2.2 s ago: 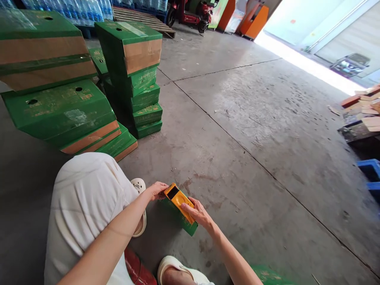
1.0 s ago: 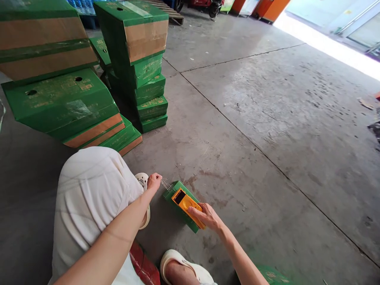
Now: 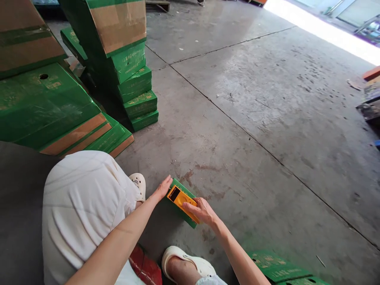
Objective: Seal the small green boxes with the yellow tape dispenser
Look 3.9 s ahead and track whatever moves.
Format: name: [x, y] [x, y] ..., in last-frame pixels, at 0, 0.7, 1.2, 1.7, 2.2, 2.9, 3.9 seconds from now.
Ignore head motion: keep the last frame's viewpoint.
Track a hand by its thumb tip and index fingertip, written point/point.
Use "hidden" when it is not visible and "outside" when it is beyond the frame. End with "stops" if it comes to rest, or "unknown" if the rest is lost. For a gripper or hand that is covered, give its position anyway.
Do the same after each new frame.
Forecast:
yellow tape dispenser: [183, 203] [185, 206] [202, 220] [201, 222] [207, 229] [217, 238] [252, 277]
left hand: [169, 179]/[169, 177] [166, 209]/[180, 179] [166, 208]/[178, 180] [170, 214]/[182, 186] [175, 213]/[187, 195] [176, 217]/[194, 201] [183, 225]/[202, 208]
right hand: [183, 203]/[191, 211] [183, 205]/[191, 211] [196, 221]/[204, 226] [196, 220]/[204, 227] unknown

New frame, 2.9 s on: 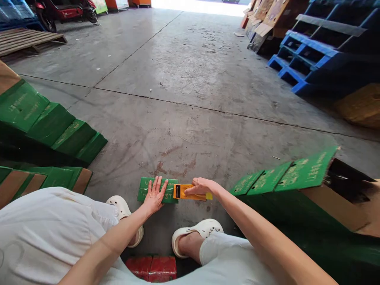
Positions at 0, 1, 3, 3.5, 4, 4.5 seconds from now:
yellow tape dispenser: [191, 192] [221, 198] hidden [199, 185] [189, 187] [181, 191]
small green box: [158, 191] [157, 192] [157, 193] [160, 191] [166, 189] [166, 189]
left hand: [164, 203]/[167, 180] [171, 204]/[175, 180] [163, 207]/[175, 195] [163, 197]/[159, 178] [167, 176]/[171, 184] [172, 179]/[167, 184]
right hand: [186, 194]/[193, 192] [217, 201]/[227, 203] unknown

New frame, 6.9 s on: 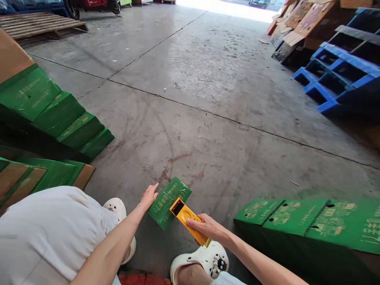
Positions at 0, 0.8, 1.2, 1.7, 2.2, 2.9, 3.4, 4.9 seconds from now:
yellow tape dispenser: [189, 221] [189, 220] [188, 220] [198, 231] [183, 214] [172, 201] [167, 194] [196, 233]
small green box: [169, 203] [170, 198] [170, 196] [165, 192] [164, 188] [160, 185] [157, 181] [164, 193]
left hand: [160, 190]/[161, 183] [166, 217]/[167, 194] [165, 218]/[166, 193] [159, 209]/[156, 182] [154, 203]/[155, 178] [154, 181]/[156, 170] [147, 180]/[146, 175] [157, 204]/[151, 185]
right hand: [185, 218]/[194, 229] [183, 218]/[192, 229] [182, 218]/[191, 229] [196, 232]/[203, 241] [178, 210]/[187, 221] [166, 197]/[174, 209] [162, 192]/[168, 203] [190, 229]/[200, 240]

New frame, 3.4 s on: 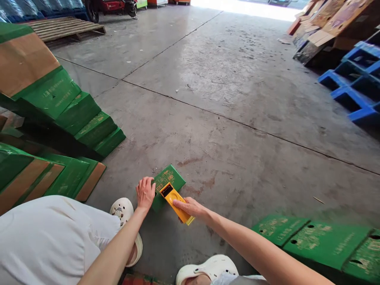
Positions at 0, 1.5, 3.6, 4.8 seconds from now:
yellow tape dispenser: [176, 203] [210, 252] [180, 218] [183, 216]
small green box: [166, 186] [172, 204] [160, 187] [162, 192]
left hand: [156, 185]/[154, 179] [165, 211]/[159, 190] [157, 202]/[153, 177] [152, 199]/[151, 179]
right hand: [172, 199]/[177, 212] [203, 247]/[213, 259] [176, 216]/[187, 229] [175, 211]/[184, 224]

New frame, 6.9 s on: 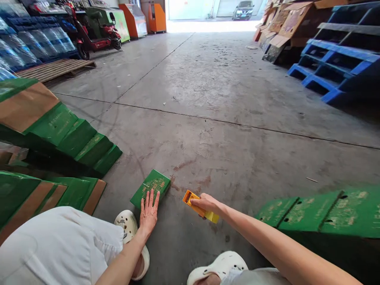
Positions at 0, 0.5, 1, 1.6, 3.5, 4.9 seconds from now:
yellow tape dispenser: [199, 207] hidden hidden [203, 197] hidden [214, 197]
small green box: [151, 191] [152, 190] [152, 188] [128, 167] [117, 167] [117, 167]
small green box: [355, 223] [355, 223] [355, 223] [355, 223] outside [178, 205]
left hand: [152, 210]/[158, 193] [149, 212]/[151, 194] [154, 209]/[158, 188] [130, 178]/[124, 171] outside [164, 196]/[161, 187]

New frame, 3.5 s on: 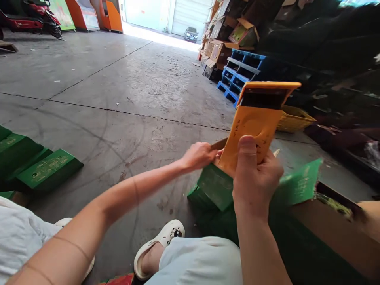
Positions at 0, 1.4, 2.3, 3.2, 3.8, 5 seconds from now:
yellow tape dispenser: [254, 127] [155, 173] [154, 183] [156, 177] stops
small green box: [217, 176] [128, 189] [126, 188] [127, 190] [124, 189] [128, 191]
left hand: [219, 151]/[215, 159] [112, 183]/[111, 177] [112, 170]/[116, 175] [113, 186]/[113, 178] [130, 197]/[133, 184] [137, 205]/[138, 180]
right hand: [248, 134]/[236, 142] [147, 177]/[153, 178] [143, 184]/[150, 187] [146, 180]/[152, 183] [143, 182]/[151, 181] [149, 177]/[154, 182]

